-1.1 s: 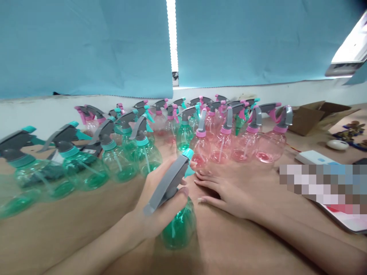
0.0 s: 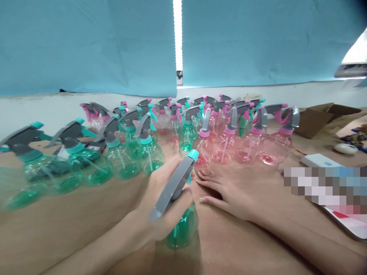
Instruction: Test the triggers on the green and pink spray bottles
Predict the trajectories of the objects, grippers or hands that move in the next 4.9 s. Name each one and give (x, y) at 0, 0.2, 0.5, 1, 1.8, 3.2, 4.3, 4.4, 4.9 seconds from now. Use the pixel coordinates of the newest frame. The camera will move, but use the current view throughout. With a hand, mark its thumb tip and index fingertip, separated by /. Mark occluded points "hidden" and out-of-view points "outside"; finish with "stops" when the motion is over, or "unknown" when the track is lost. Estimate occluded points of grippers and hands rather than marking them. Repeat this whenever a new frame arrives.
green spray bottle with gray trigger head: (179, 212) (180, 212) (183, 210) (189, 204) stops
left hand: (187, 188)/(189, 187) (188, 187)/(191, 184) (191, 185)/(193, 178) (196, 181)/(199, 167) (199, 184)/(199, 158) (199, 186)/(200, 165) (202, 187)/(203, 162) stops

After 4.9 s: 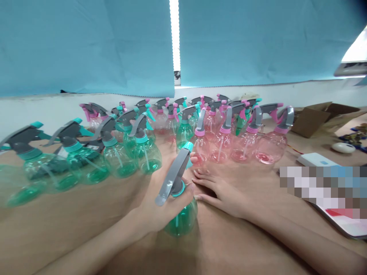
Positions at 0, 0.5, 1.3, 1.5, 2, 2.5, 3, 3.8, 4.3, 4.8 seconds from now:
green spray bottle with gray trigger head: (179, 200) (179, 200) (177, 200) (177, 200) (178, 200) (177, 200) (177, 201) (178, 206) (184, 190) (178, 173)
left hand: (193, 185)/(195, 162) (193, 184)/(194, 159) (191, 181)/(191, 174) (188, 181)/(187, 181) (190, 181)/(192, 168) (191, 182)/(194, 170) (193, 182)/(191, 176) (195, 187)/(179, 143) (143, 192)/(141, 203) (143, 204)/(140, 205)
right hand: (197, 199)/(192, 180) (197, 199)/(192, 181) (197, 199)/(191, 180) (197, 199)/(191, 181) (197, 199)/(191, 180) (197, 199)/(191, 180) (197, 199)/(191, 180) (171, 236)/(180, 184) (181, 211)/(194, 165) (173, 183)/(178, 162)

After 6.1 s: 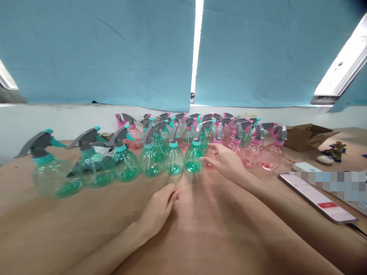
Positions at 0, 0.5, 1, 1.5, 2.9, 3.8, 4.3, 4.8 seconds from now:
pink spray bottle with gray trigger head: (215, 149) (215, 149) (216, 149) (224, 159) (213, 191) (210, 187) (213, 186) (213, 186)
left hand: (176, 191)/(174, 203) (190, 194)/(190, 194) (200, 193)/(200, 191) (211, 185)/(211, 195) (214, 172)/(218, 155) (210, 171)/(216, 157) (216, 172)/(222, 161) (216, 170)/(219, 160)
right hand: (203, 158)/(208, 145) (222, 153)/(225, 142) (212, 154)/(215, 143) (221, 164)/(223, 149) (222, 186)/(218, 180) (220, 193)/(215, 179) (221, 193)/(214, 178) (220, 192)/(215, 176)

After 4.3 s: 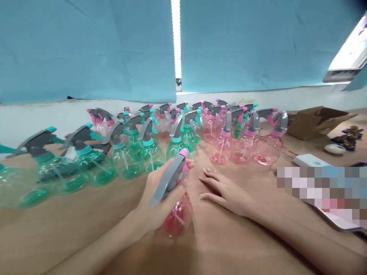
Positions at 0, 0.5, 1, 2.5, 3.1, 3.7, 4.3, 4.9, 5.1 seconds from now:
left hand: (185, 182)/(194, 168) (185, 180)/(192, 166) (185, 180)/(192, 166) (184, 182)/(192, 162) (180, 186)/(185, 184) (181, 182)/(190, 162) stops

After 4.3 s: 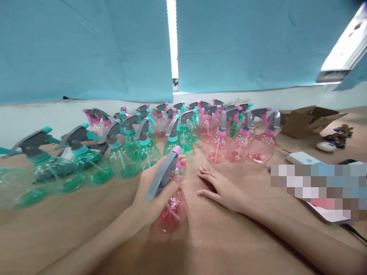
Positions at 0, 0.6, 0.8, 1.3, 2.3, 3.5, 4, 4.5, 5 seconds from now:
left hand: (178, 178)/(184, 160) (178, 178)/(185, 161) (179, 178)/(185, 158) (178, 179)/(185, 172) (181, 179)/(186, 168) (182, 176)/(186, 166) (181, 178)/(186, 166) (180, 179)/(185, 167) (179, 181)/(180, 183)

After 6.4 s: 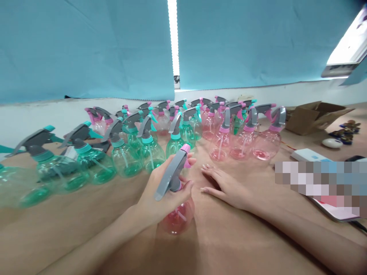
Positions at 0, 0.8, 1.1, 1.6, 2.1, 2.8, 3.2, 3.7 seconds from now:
pink spray bottle with gray trigger head: (177, 199) (177, 199) (177, 200) (175, 202) (176, 200) (183, 198) (201, 183) (208, 159)
left hand: (191, 181)/(192, 150) (187, 184)/(194, 158) (187, 184)/(195, 161) (183, 185)/(187, 179) (186, 179)/(191, 158) (192, 176)/(192, 155) (216, 162)/(211, 143) (187, 183)/(186, 164)

